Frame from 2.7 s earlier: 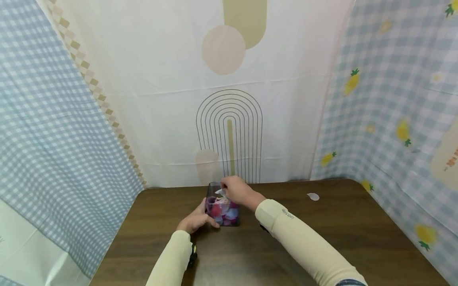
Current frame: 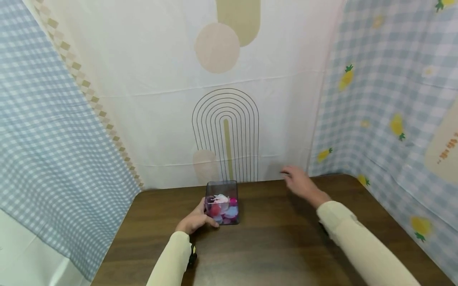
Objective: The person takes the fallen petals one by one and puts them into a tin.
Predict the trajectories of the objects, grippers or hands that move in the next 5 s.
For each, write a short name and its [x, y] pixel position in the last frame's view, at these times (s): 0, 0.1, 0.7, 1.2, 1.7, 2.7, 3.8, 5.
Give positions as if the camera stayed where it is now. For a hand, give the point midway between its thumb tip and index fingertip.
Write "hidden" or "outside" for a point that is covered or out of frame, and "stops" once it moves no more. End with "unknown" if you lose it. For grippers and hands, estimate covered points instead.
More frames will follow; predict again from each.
pale pink petal: [311, 192] [311, 192] [311, 192] [310, 193] [310, 196] [285, 186] [230, 193] [221, 197]
right hand: [282, 174] [299, 176] [312, 187] [313, 193] [313, 196] [286, 187] [232, 191] [223, 191]

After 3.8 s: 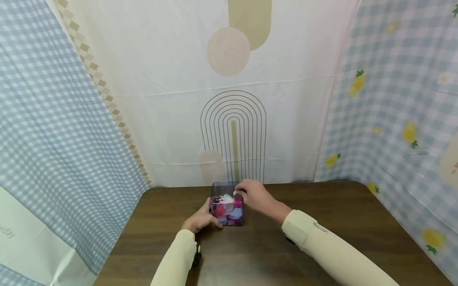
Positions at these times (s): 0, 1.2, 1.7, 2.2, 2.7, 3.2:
pale pink petal: [235, 193] [227, 197] [226, 197] [227, 198] [227, 198] [231, 194]
right hand: [237, 192] [228, 191] [229, 191] [230, 185] [280, 191] [287, 196]

